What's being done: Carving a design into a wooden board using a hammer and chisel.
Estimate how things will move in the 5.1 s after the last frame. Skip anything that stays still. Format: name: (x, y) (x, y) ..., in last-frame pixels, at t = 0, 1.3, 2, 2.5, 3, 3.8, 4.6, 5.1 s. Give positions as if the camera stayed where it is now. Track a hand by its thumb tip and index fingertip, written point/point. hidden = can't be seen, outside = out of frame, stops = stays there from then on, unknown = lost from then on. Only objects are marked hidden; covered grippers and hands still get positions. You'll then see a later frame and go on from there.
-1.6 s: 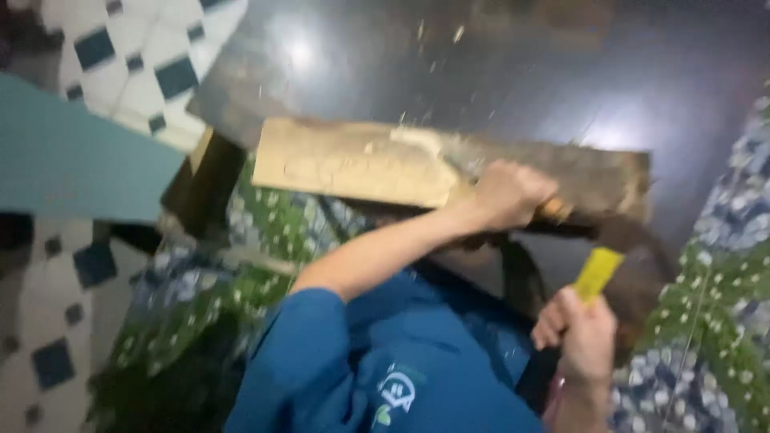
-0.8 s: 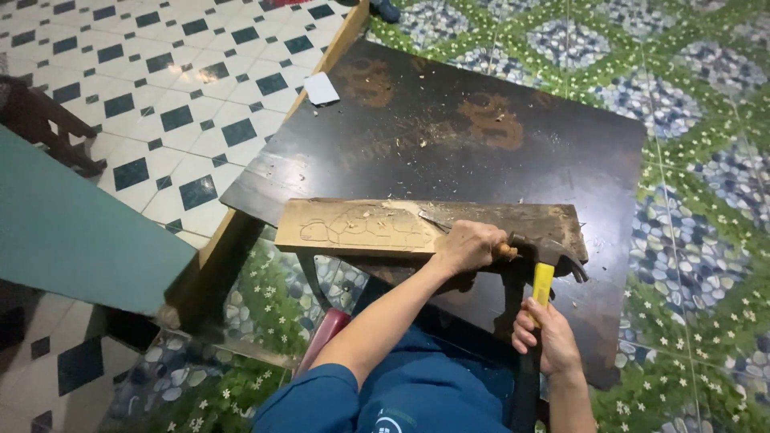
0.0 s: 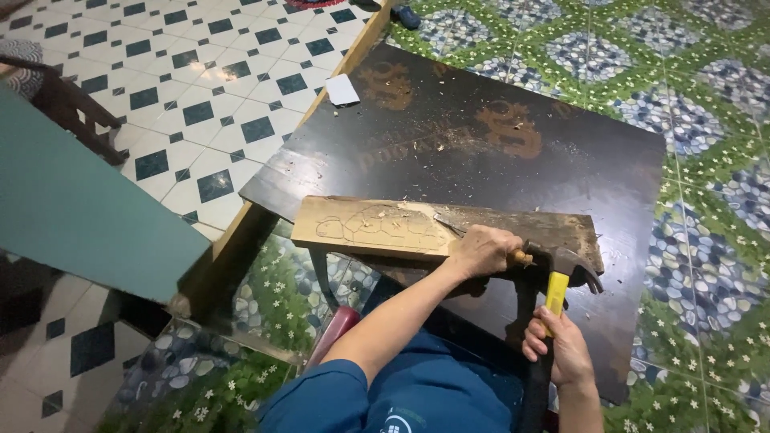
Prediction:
claw hammer with yellow and black handle: (555, 298) (593, 318) (572, 321) (586, 318) (577, 331) (564, 334) (576, 337) (595, 345)
wooden-handled chisel: (482, 239) (491, 248) (484, 247) (488, 244) (488, 256) (471, 238) (484, 260) (481, 254)
left hand: (509, 250)/(506, 252) (532, 249)/(516, 259) (522, 256)/(512, 258) (518, 243)/(520, 258) (508, 260)/(511, 272) (521, 263)/(499, 258) (504, 266)/(506, 276) (525, 303)/(506, 279)
right hand: (544, 309)/(538, 311) (572, 327)/(569, 335) (549, 333)/(548, 337) (561, 330)/(563, 343) (551, 343)/(550, 352) (543, 346)/(543, 354) (554, 350)/(554, 356) (567, 356)/(570, 369)

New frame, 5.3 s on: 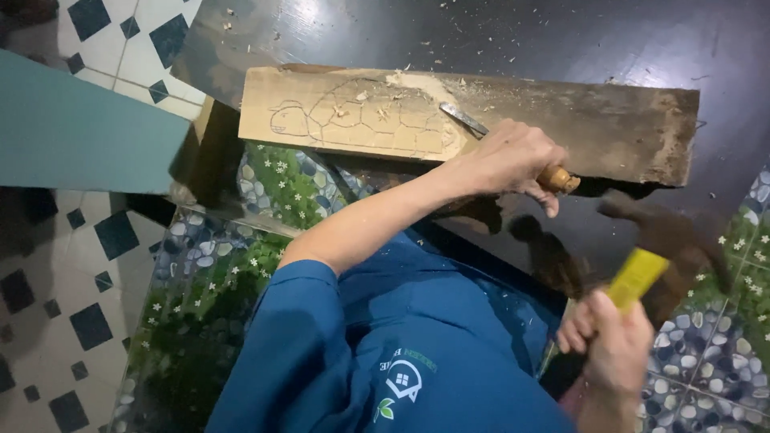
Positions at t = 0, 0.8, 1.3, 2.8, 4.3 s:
claw hammer with yellow and black handle: (633, 281) (662, 295) (632, 294) (615, 234) (693, 311)
wooden-handled chisel: (509, 144) (534, 168) (525, 167) (241, 144) (550, 174)
wooden board with turtle drawing: (467, 123) (467, 123) (467, 123) (463, 113) (482, 120)
left hand: (555, 225)/(535, 172) (598, 243)/(574, 197) (590, 232)/(561, 198) (290, 111)/(276, 113) (619, 212)/(582, 196)
right hand: (591, 291)/(592, 301) (621, 304)/(621, 316) (586, 303)/(589, 323) (587, 242)/(584, 245) (643, 311)/(639, 324)

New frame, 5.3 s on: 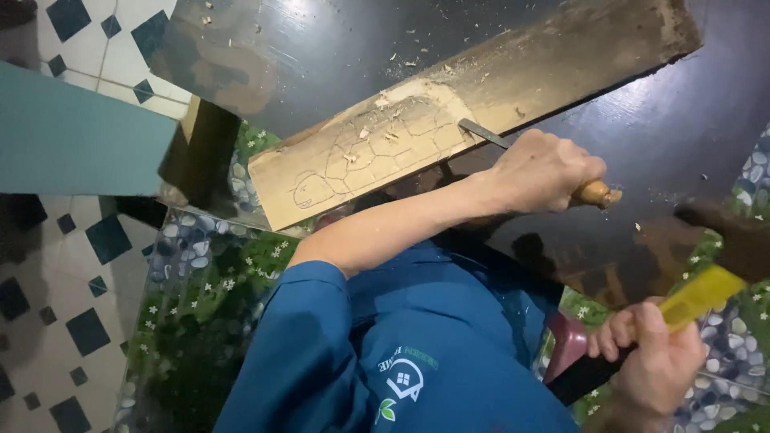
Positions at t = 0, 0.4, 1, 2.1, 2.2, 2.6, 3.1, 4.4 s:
claw hammer with yellow and black handle: (695, 298) (636, 283) (673, 286) (660, 267) (605, 252) (696, 276) (666, 249) (636, 250)
wooden-handled chisel: (539, 161) (534, 153) (525, 140) (529, 129) (517, 120) stops
left hand: (584, 184)/(576, 181) (572, 170)/(570, 173) (569, 154)/(560, 161) (577, 140)/(563, 147) (570, 129)/(555, 135) (591, 134)/(559, 140) (567, 125)/(557, 137) (570, 118)/(564, 138)
right hand: (640, 302)/(638, 320) (591, 290)/(587, 306) (620, 291)/(604, 325) (600, 274)/(593, 307) (572, 265)/(570, 272) (640, 280)/(634, 307) (607, 255)/(606, 286) (600, 259)/(597, 268)

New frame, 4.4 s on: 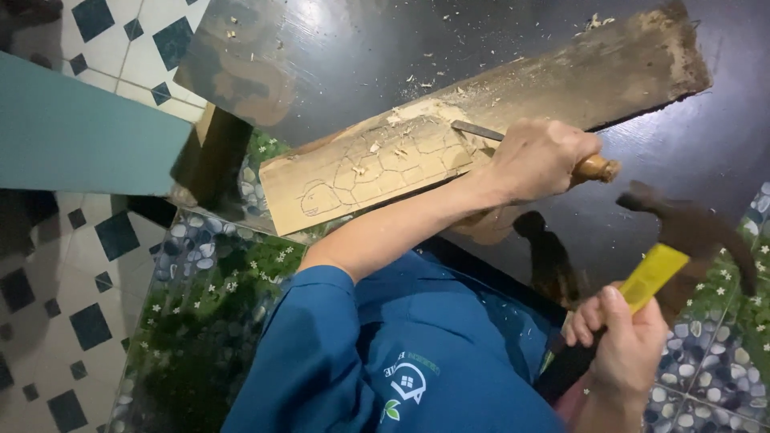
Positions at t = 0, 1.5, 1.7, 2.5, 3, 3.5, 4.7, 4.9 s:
claw hammer with yellow and black handle: (645, 281) (698, 289) (691, 293) (630, 280) (669, 293) (655, 290) (621, 234) (587, 242)
wooden-handled chisel: (534, 148) (554, 169) (551, 163) (519, 151) (507, 143) (468, 120) (280, 156) (358, 150)
left hand: (584, 147)/(577, 166) (602, 183)/(596, 185) (605, 173)/(587, 181) (540, 165)/(551, 171) (584, 176)/(545, 165) (537, 115)/(512, 133) (349, 152)/(334, 136) (420, 145)/(429, 132)
right hand: (608, 288)/(605, 296) (648, 292)/(645, 317) (644, 297)/(638, 314) (586, 291)/(589, 298) (622, 296)/(622, 305) (615, 297)/(613, 305) (582, 247)/(585, 247) (554, 256)/(552, 255)

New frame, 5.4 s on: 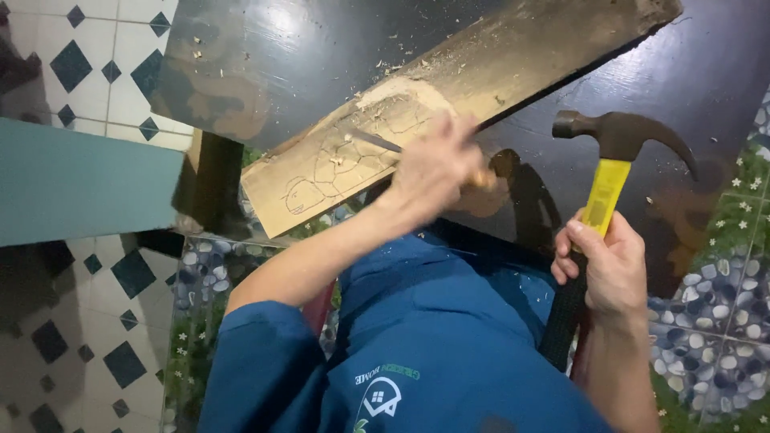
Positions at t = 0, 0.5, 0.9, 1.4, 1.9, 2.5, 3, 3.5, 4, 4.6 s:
claw hammer with yellow and black handle: (602, 202) (611, 203) (594, 202) (632, 194) (706, 193) (696, 160) (675, 151) (663, 137) (647, 141) (667, 150)
wooden-handled chisel: (423, 158) (406, 195) (377, 141) (461, 132) (534, 104) (531, 85) (529, 84) (524, 78) (515, 76) (528, 90)
left hand: (490, 165)/(461, 163) (448, 192)/(442, 199) (412, 137)/(428, 126) (548, 148)/(519, 140) (605, 100)/(588, 83) (589, 57)/(581, 58) (601, 72)/(581, 47) (591, 61)/(569, 49) (564, 57)/(560, 53) (587, 78)/(577, 64)
right hand: (571, 224)/(570, 221) (580, 222)/(579, 221) (564, 222)/(563, 221) (595, 218)/(599, 216) (660, 206)/(660, 216) (657, 161)/(665, 198) (630, 176)/(633, 184) (618, 161)/(621, 169) (609, 167)/(610, 169) (620, 180)/(624, 183)

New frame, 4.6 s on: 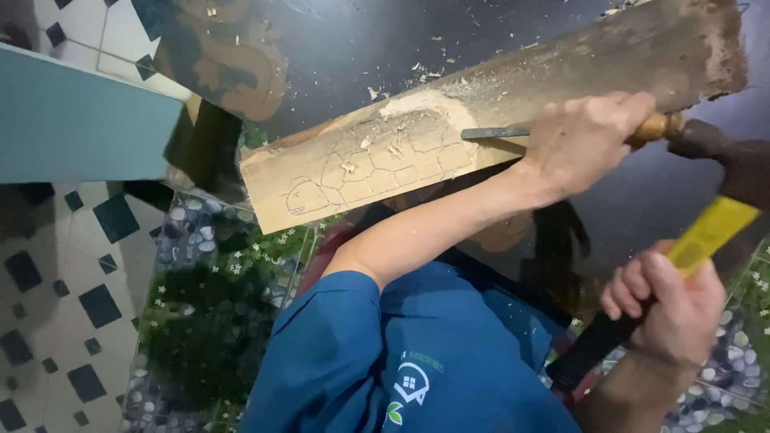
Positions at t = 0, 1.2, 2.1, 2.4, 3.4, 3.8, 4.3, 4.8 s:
claw hammer with yellow and black handle: (706, 238) (695, 269) (625, 173) (631, 136) (615, 34) (758, 227) (752, 353) (759, 396)
wooden-handled chisel: (571, 130) (568, 157) (295, 129) (319, 138) (476, 195) (557, 230) (618, 186) (624, 186)
wooden board with turtle drawing: (484, 117) (484, 117) (489, 116) (486, 118) (541, 116) (536, 96) stops
left hand: (639, 133)/(633, 117) (640, 153)/(618, 165) (361, 122)/(328, 132) (382, 137)/(353, 141) (526, 215)/(494, 215) (624, 270)/(616, 257) (704, 245)/(668, 215) (713, 246)/(667, 220)
right hand: (647, 254)/(650, 259) (637, 280)/(638, 285) (588, 191)/(596, 159) (589, 152)/(599, 122) (588, 58)/(586, 36) (705, 240)/(705, 254) (688, 344)/(687, 353) (687, 385)/(685, 381)

